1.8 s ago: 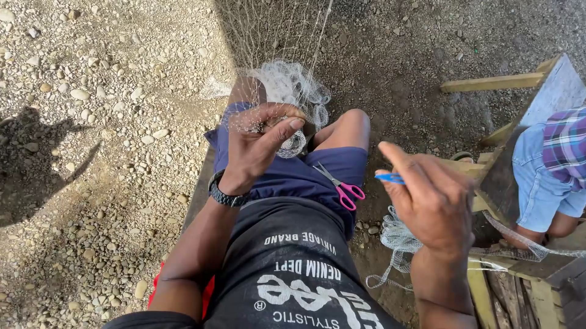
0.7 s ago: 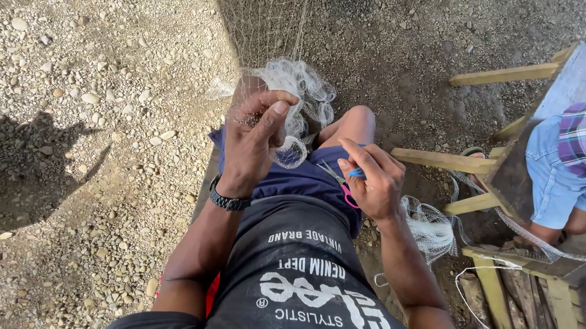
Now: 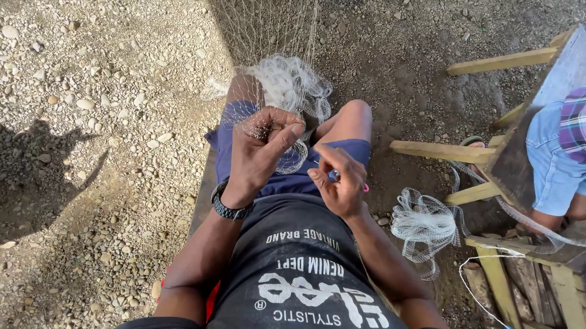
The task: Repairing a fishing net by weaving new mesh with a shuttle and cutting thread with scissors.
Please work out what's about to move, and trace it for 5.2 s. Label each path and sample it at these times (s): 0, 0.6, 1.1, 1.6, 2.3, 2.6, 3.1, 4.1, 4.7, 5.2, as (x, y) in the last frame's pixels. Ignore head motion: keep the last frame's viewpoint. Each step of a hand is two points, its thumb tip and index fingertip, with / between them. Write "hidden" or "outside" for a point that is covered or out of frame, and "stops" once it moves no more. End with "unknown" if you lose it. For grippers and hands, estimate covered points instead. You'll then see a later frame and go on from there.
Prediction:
blue plastic netting shuttle: (333, 175) (303, 177) (315, 155) (308, 120) (299, 128) (321, 167) (466, 261) (233, 222) (365, 60) (319, 145)
white mesh fishing net: (278, 93) (282, 94) (278, 94) (277, 96) (278, 95) (274, 97) (287, 100) (298, 64) (277, 98) (272, 97)
left hand: (310, 126)/(305, 118) (284, 114)/(295, 123) (283, 109)/(286, 111) (302, 125)/(299, 127) (297, 127)/(300, 118) (302, 134)/(309, 125) (304, 141)/(310, 138) (310, 145)/(314, 140) (293, 141)/(296, 142) (295, 138)/(298, 136)
right hand: (310, 166)/(317, 142) (294, 162)/(293, 160) (318, 163)/(304, 133) (316, 115)/(314, 112) (289, 131)/(283, 107) (326, 201)/(315, 184) (500, 299)/(484, 267) (211, 192)/(180, 205) (339, 63)/(333, 56) (303, 170)/(302, 153)

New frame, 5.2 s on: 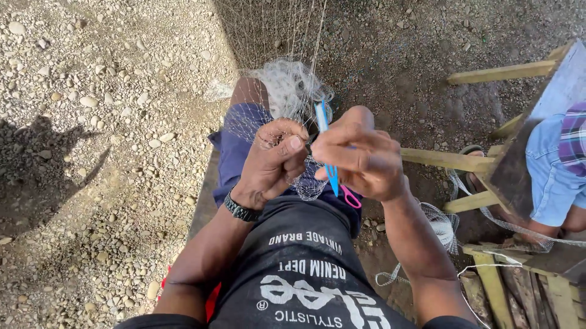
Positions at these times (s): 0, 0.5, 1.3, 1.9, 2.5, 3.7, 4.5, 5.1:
blue plastic netting shuttle: (327, 146) (483, 183) (369, 188) (325, 201) (319, 203) (311, 227) (371, 93) (334, 115)
white mesh fishing net: (280, 99) (286, 102) (283, 99) (288, 102) (290, 103) (298, 100) (290, 102) (289, 100)
left hand: (301, 140)/(305, 137) (306, 138)/(310, 136) (305, 134)/(308, 124) (306, 135)/(309, 125) (303, 137)/(307, 130) (322, 145)/(318, 129) (301, 131)/(317, 140) (308, 133)/(319, 136)
right hand: (310, 171)/(310, 154) (526, 208)/(490, 180) (365, 185)/(354, 163) (321, 187)/(310, 174) (318, 189)/(307, 176) (316, 230)/(298, 194) (355, 93)/(335, 98) (321, 133)/(310, 127)

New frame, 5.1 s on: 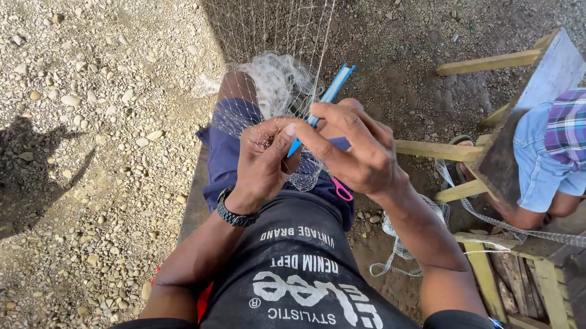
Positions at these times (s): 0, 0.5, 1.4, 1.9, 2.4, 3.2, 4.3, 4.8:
blue plastic netting shuttle: (320, 108) (355, 164) (388, 64) (348, 105) (383, 190) (336, 211) (330, 228) (277, 241)
white mesh fishing net: (275, 94) (279, 95) (276, 95) (275, 96) (280, 95) (281, 99) (282, 102) (292, 101)
left hand: (296, 127)/(307, 130) (297, 128)/(311, 122) (300, 129)/(308, 120) (292, 123)/(305, 119) (290, 126)/(303, 122) (296, 136)/(304, 135) (302, 153)/(302, 143) (302, 164)/(313, 155)
right hand: (308, 126)/(296, 121) (330, 209)/(317, 200) (357, 96)/(338, 90) (329, 136)/(308, 136) (391, 219)/(397, 225) (324, 195)/(313, 183) (319, 208)/(309, 195) (269, 260)/(265, 191)

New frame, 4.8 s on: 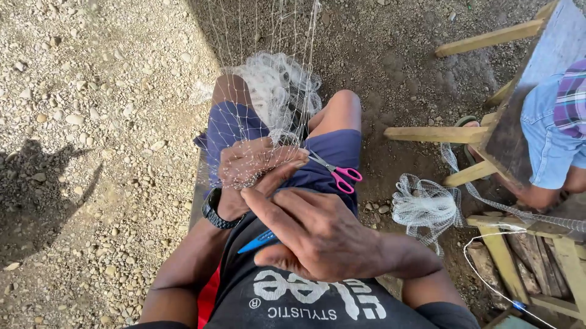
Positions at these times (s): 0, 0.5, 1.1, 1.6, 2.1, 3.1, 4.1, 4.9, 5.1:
blue plastic netting shuttle: (261, 240) (339, 95) (292, 121) (300, 189) (328, 100) (426, 199) (325, 223) (324, 190) (308, 191)
white mesh fishing net: (273, 99) (254, 95) (253, 96) (253, 96) (255, 96) (258, 96) (267, 102) (268, 93) (271, 95)
left hand: (289, 161)/(299, 152) (286, 143)/(288, 140) (290, 136)/(294, 134) (285, 128)/(286, 122) (282, 129)/(282, 123) (284, 134)/(284, 124) (293, 141)/(293, 136) (263, 119)/(273, 109) (261, 125)/(274, 116)
right hand: (254, 259)/(247, 191) (331, 103)/(311, 96) (282, 146)/(269, 127) (300, 225)/(288, 233) (305, 127)/(282, 119) (443, 217)/(421, 193) (316, 199)/(302, 188) (306, 175)/(307, 153) (289, 179)/(289, 158)

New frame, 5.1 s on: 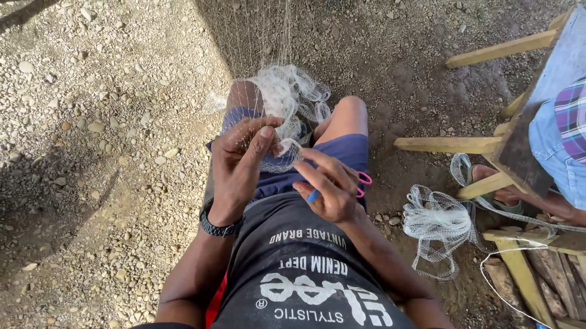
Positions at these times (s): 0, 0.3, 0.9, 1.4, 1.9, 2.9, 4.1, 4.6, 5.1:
blue plastic netting shuttle: (314, 195) (313, 196) (314, 179) (321, 151) (337, 123) (345, 132) (325, 140) (350, 169) (300, 120)
white mesh fishing net: (278, 101) (276, 99) (267, 102) stops
left hand: (268, 129)/(281, 120) (254, 126)/(269, 118) (245, 126)/(252, 118) (286, 136)/(280, 136) (285, 134)/(282, 131) (290, 138)/(289, 129) (282, 123)/(287, 118) (280, 125)/(279, 114) (285, 128)/(284, 123)
right hand: (295, 182)/(295, 161) (295, 171)/(286, 164) (280, 179)/(282, 169) (293, 145)/(291, 127) (304, 108)/(300, 114) (303, 123)/(301, 123) (284, 132)/(284, 132) (328, 147)/(321, 138) (311, 115)/(300, 112)

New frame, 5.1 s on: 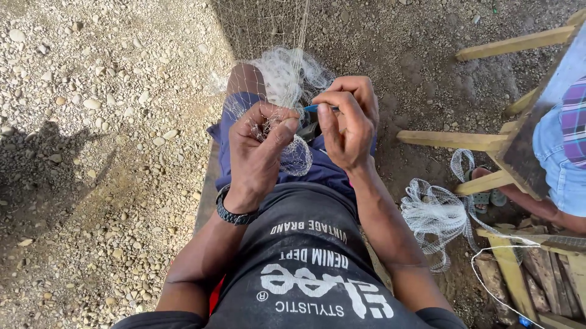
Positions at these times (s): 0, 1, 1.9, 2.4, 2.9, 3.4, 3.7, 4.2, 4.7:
blue plastic netting shuttle: (315, 108) (314, 104) (462, 204) (444, 177) (364, 214) (347, 97) (332, 108) (347, 152) (398, 195)
white mesh fishing net: (281, 88) (286, 78) (279, 87) (269, 89) (281, 86) (285, 93) (281, 92) stops
left hand: (299, 116)/(298, 110) (267, 102)/(287, 82) (281, 116)/(288, 112) (273, 122)/(287, 117) (302, 130)/(305, 119) (296, 133)/(300, 132) (301, 136)/(306, 135) (290, 123)/(300, 121) (304, 132)/(307, 129)
right hand: (328, 103)/(314, 99) (313, 113)/(300, 98) (502, 242)/(488, 213) (460, 191)/(444, 166) (358, 221)/(313, 182) (358, 90)/(345, 79) (325, 113)/(309, 108) (339, 166)/(339, 164) (432, 234)/(419, 208)

